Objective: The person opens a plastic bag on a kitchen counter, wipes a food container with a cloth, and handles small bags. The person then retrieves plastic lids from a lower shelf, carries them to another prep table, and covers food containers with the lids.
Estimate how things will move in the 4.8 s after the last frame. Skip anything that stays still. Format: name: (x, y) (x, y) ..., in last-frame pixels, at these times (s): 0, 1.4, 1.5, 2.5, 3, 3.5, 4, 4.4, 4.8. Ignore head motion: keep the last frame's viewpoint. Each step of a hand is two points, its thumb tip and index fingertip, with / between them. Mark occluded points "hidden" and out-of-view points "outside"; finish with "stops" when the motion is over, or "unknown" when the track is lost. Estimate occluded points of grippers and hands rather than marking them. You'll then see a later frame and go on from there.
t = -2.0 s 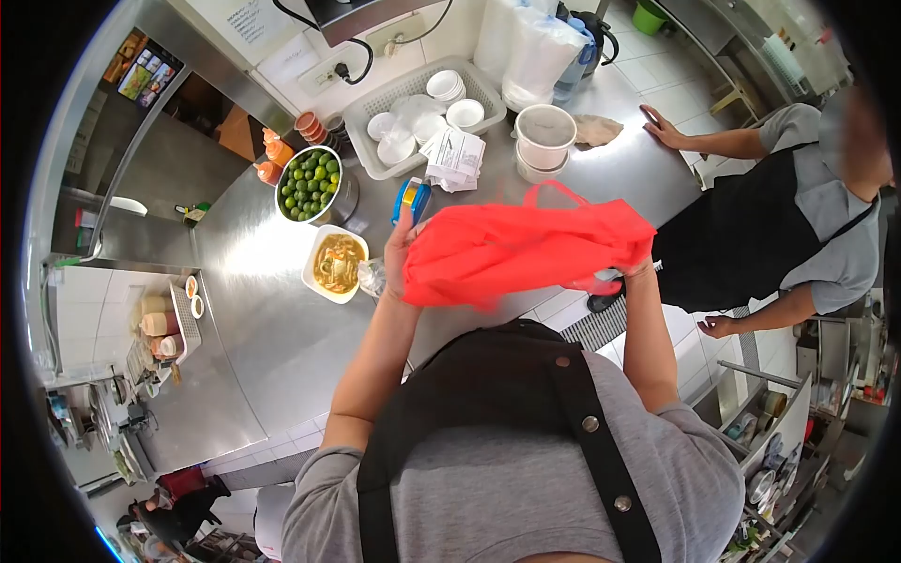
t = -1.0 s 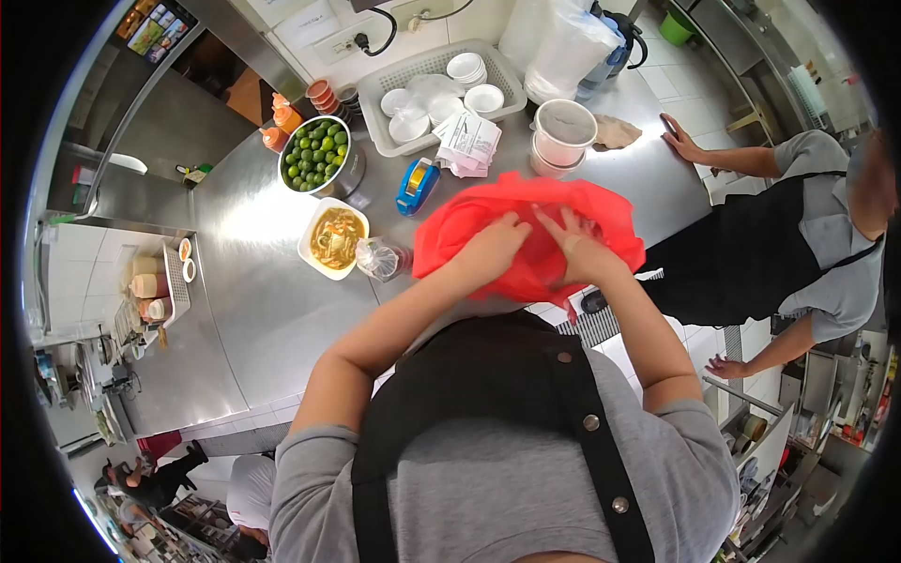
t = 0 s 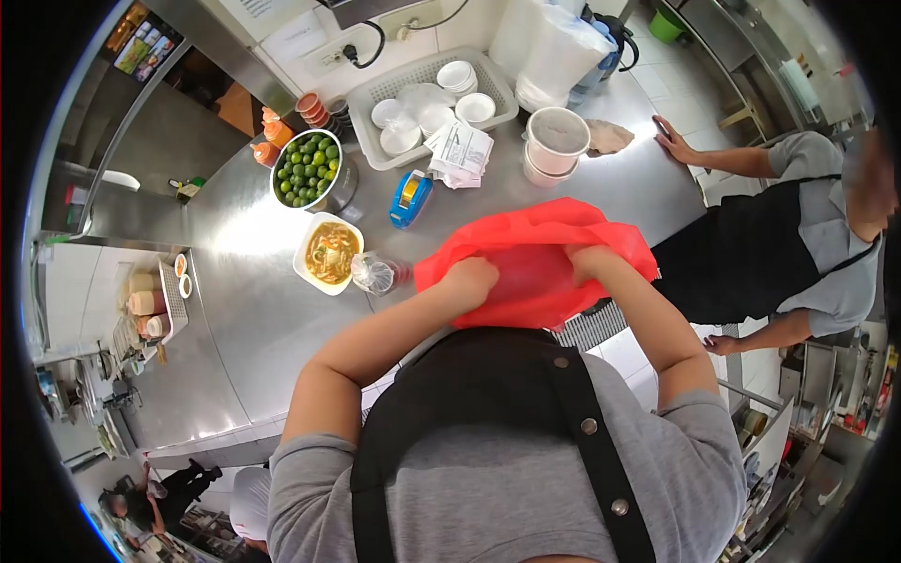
red fabric tote bag: (535, 265) (521, 248) stops
clear plastic bag: (421, 104) (420, 79) (458, 69) (543, 210) (567, 109) (562, 61) (561, 64) (557, 53) (570, 43)
left hand: (481, 281)/(485, 274) (413, 117)/(408, 92) (452, 153)/(447, 115) (559, 181)/(565, 161) (552, 52)/(550, 58) (555, 6)/(551, 6) (543, 19)/(545, 24) (536, 24)/(547, 28) (533, 20)/(535, 24)
right hand: (582, 273)/(563, 254) (563, 209)/(552, 174) (569, 168)/(577, 122) (581, 188)/(593, 176) (622, 80)/(623, 86) (608, 43)/(610, 51) (602, 44)/(599, 51) (593, 39)/(591, 45) (594, 48)/(585, 41)

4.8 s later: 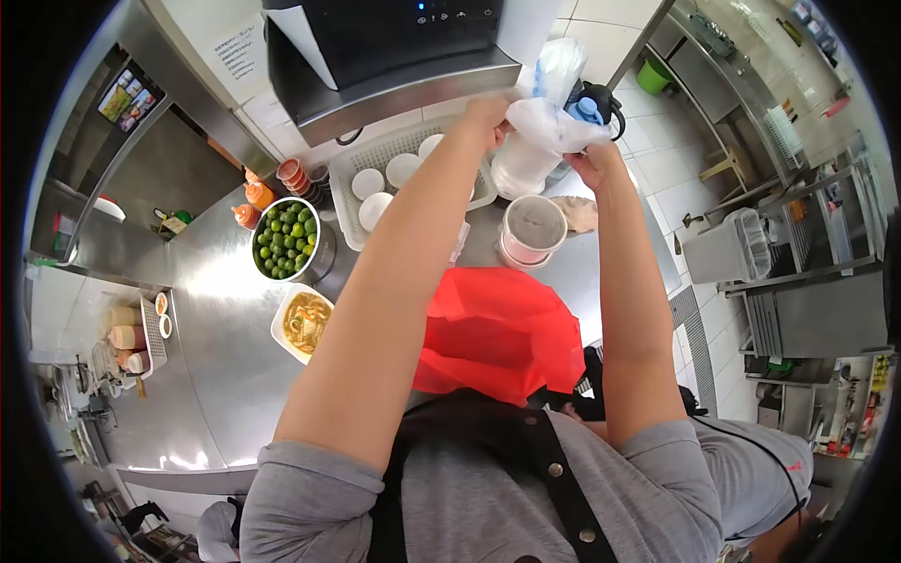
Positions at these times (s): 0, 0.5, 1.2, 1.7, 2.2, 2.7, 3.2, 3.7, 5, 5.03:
clear plastic bag: (555, 127) (548, 127) (557, 95) (566, 94) (569, 95) (572, 108) (574, 110) (566, 133) (553, 122) (552, 123)
left hand: (520, 100)/(521, 106) (514, 116)/(515, 108) (539, 120)/(512, 95) (543, 111)/(534, 93) (552, 116)/(539, 79) (547, 121)/(537, 93) (554, 137)/(540, 98) (544, 132)/(533, 99) (525, 125)/(520, 105) (525, 126)/(521, 106)
right hand: (579, 131)/(571, 122) (591, 138)/(588, 137) (592, 139)/(591, 138) (587, 129)/(593, 119) (592, 132)/(595, 130) (587, 146)/(593, 148) (582, 152)/(590, 153) (569, 152)/(574, 140) (595, 144)/(590, 145) (593, 144)/(588, 145)

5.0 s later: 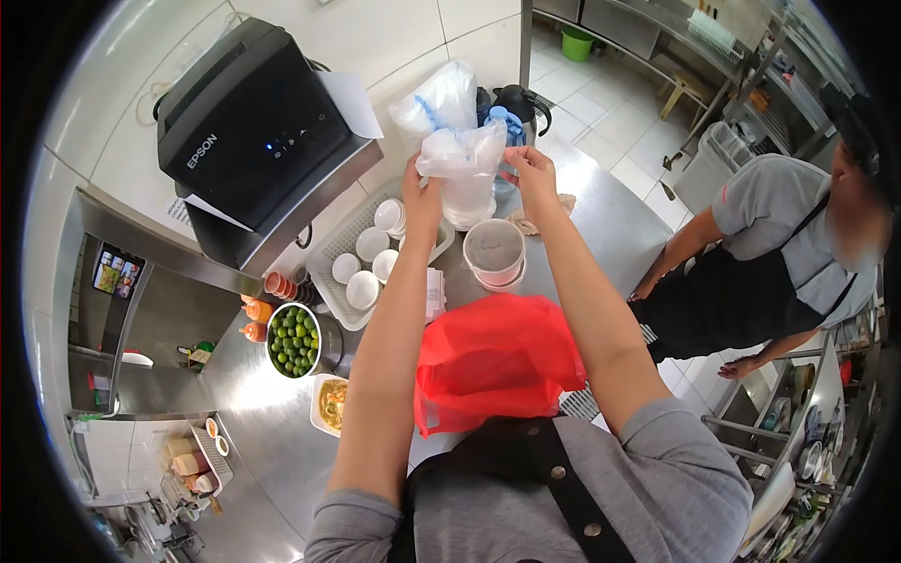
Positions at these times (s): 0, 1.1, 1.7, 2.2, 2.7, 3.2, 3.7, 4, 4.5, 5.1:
clear plastic bag: (462, 152) (466, 143) (478, 125) (475, 125) (473, 138) (475, 141) (480, 153) stops
left hand: (439, 167)/(429, 151) (434, 161)/(435, 147) (463, 162)/(444, 146) (456, 155)/(448, 139) (459, 176)/(442, 156) (461, 164)/(446, 139) (461, 176)/(452, 154) (463, 182)/(448, 159) (459, 154)/(446, 132) (451, 155)/(426, 132)
right hand: (508, 151)/(505, 155) (509, 146)/(504, 135) (504, 139)/(503, 153) (495, 167)/(506, 148) (494, 179)/(502, 152) (484, 174)/(497, 155) (481, 187)/(503, 168) (480, 193)/(499, 164) (479, 163)/(492, 144) (479, 172)/(499, 133)

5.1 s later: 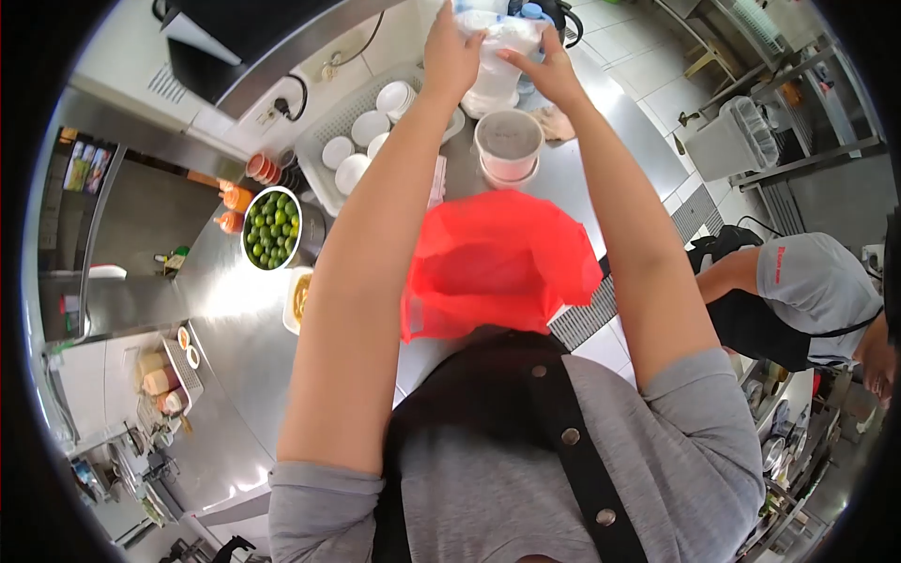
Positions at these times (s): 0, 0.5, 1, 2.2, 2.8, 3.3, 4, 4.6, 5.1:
clear plastic bag: (503, 34) (500, 21) (498, 8) stops
beige cloth: (555, 124) (555, 124) (555, 124) (555, 124) (554, 121) (551, 116) (616, 181) (610, 168) (591, 110)
left hand: (479, 31)/(456, 4) (374, 356)/(380, 348) (468, 368)/(459, 349) (581, 420)/(598, 398) (621, 162)/(612, 134) (587, 123)/(580, 121) (639, 205)/(634, 203) (635, 192)/(632, 181) (603, 122)/(600, 117)
right hand: (507, 55)/(534, 23) (624, 301)/(653, 289) (583, 350)/(589, 344) (543, 448)/(544, 447) (573, 449)/(571, 450) (576, 444)/(573, 446) (561, 432)/(559, 435) (567, 434)/(567, 437) (569, 468)/(569, 468)

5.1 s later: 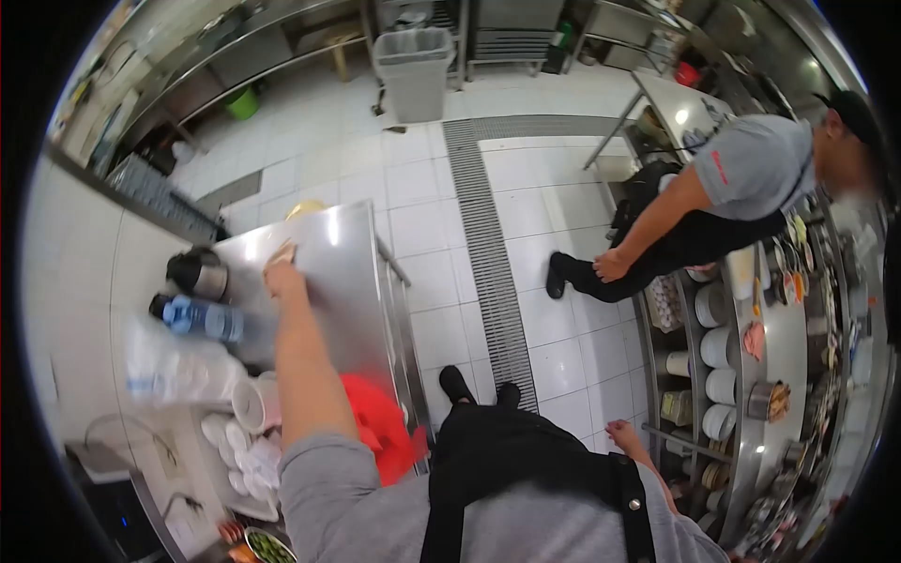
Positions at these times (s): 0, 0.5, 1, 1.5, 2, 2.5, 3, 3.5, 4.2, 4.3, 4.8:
beige cloth: (280, 263) (295, 226) (283, 256) (309, 277) (285, 250) stops
left hand: (287, 267)/(284, 264) (319, 216)/(311, 220) (287, 251)/(291, 247) (325, 260)/(323, 264) (293, 231)/(291, 244) (425, 384)/(406, 350) (508, 450)/(491, 433) (487, 463)/(473, 459) (501, 458)/(495, 453) (505, 466)/(501, 468) (506, 512)/(507, 519)
right hand: (606, 428)/(608, 426) (608, 478)/(612, 475) (584, 338)/(598, 310) (595, 366)/(600, 360) (609, 438)/(614, 435) (603, 362)/(609, 357) (604, 363)/(605, 356) (607, 389)/(610, 386) (617, 404)/(617, 399) (612, 403)/(612, 398) (584, 389)/(585, 382)

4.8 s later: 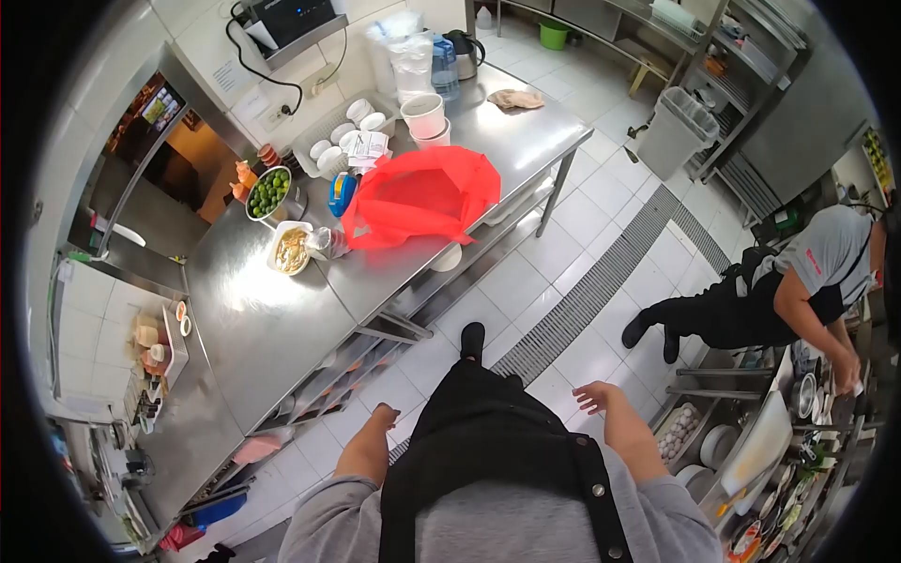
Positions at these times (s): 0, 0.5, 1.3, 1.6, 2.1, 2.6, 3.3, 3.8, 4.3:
left hand: (402, 409)/(393, 416) (451, 329)/(453, 325) (395, 292)/(401, 281) (399, 259)/(402, 249) (443, 223)/(430, 210) (436, 243)/(440, 211) (439, 239)/(441, 201) (438, 238)/(442, 212) (432, 216)/(429, 192)
right hand: (572, 393)/(574, 396) (567, 407)/(571, 408) (519, 340)/(523, 343) (521, 320)/(529, 324) (567, 312)/(574, 317) (574, 323)/(578, 326) (557, 325)/(563, 327) (547, 317)/(551, 325) (558, 301)/(562, 309)

